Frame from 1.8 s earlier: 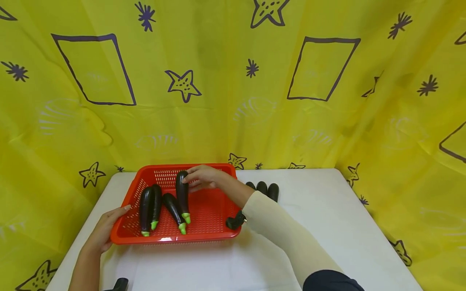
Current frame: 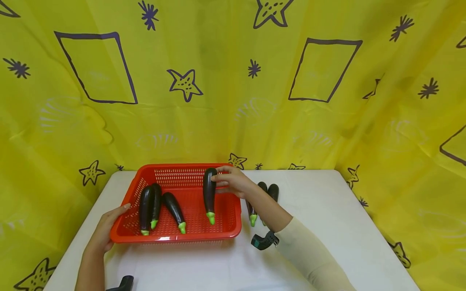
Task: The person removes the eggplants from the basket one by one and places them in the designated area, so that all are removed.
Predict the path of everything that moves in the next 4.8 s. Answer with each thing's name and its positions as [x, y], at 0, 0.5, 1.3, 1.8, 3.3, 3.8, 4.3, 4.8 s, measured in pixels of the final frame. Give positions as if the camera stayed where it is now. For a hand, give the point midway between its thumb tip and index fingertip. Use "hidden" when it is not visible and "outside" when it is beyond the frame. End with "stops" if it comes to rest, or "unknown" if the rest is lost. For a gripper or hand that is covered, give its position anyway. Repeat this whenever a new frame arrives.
dark purple eggplant with green stem: [210, 194] [217, 193] [238, 192] [251, 196] [282, 204] stops
right hand: [215, 176] [225, 175] [246, 174] [258, 179] [290, 190] stops

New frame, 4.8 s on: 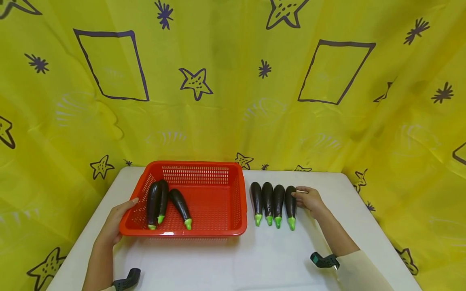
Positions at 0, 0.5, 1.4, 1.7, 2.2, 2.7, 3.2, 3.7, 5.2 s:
right hand: [299, 192] [299, 193] [299, 193] [298, 194] [300, 192] [300, 182] [285, 177] [255, 177] [209, 167]

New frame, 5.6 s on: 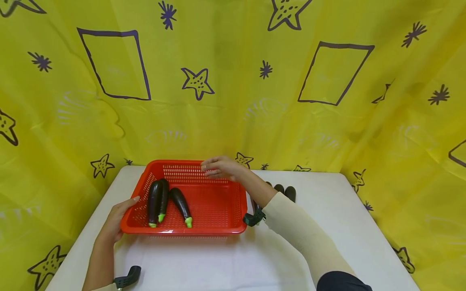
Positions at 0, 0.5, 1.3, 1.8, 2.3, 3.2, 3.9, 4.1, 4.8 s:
right hand: [205, 166] [198, 167] [191, 175] [185, 177] [184, 178] [187, 185] [187, 187] [187, 187] [183, 189]

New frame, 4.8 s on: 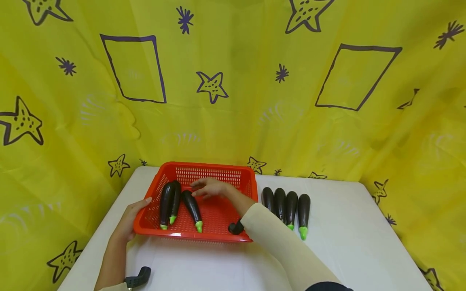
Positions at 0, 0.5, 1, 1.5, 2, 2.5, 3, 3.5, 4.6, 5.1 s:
dark purple eggplant with green stem: [193, 209] [192, 209] [192, 211] [202, 212] [201, 212] [202, 211] [202, 207] [199, 204] [208, 202] [211, 202]
right hand: [195, 191] [192, 193] [191, 195] [191, 198] [194, 201] [197, 200] [199, 196] [198, 191] [209, 188] [213, 186]

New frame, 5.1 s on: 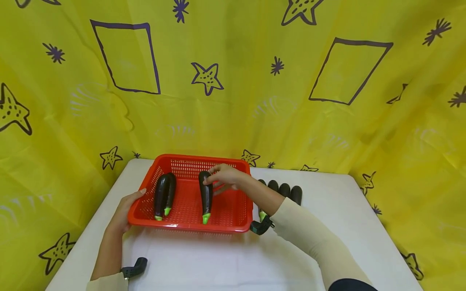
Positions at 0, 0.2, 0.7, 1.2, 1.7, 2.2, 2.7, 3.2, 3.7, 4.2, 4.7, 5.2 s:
dark purple eggplant with green stem: [206, 195] [210, 193] [226, 188] [243, 186] [263, 185] [282, 189] [296, 193] [308, 196] [313, 204] stops
right hand: [208, 179] [213, 176] [228, 171] [244, 170] [263, 170] [281, 175] [295, 179] [309, 183] [315, 192] [315, 195] [314, 193] [315, 189]

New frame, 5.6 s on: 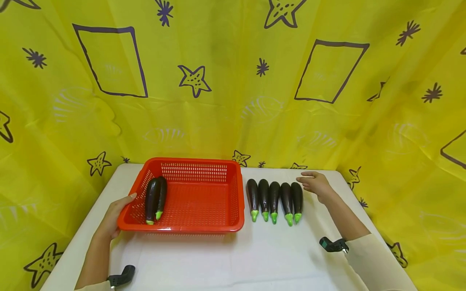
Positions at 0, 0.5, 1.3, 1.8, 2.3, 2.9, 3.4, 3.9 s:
right hand: [304, 177] [286, 173] [248, 169] [233, 167] [211, 165] [196, 164] [184, 169] [175, 171]

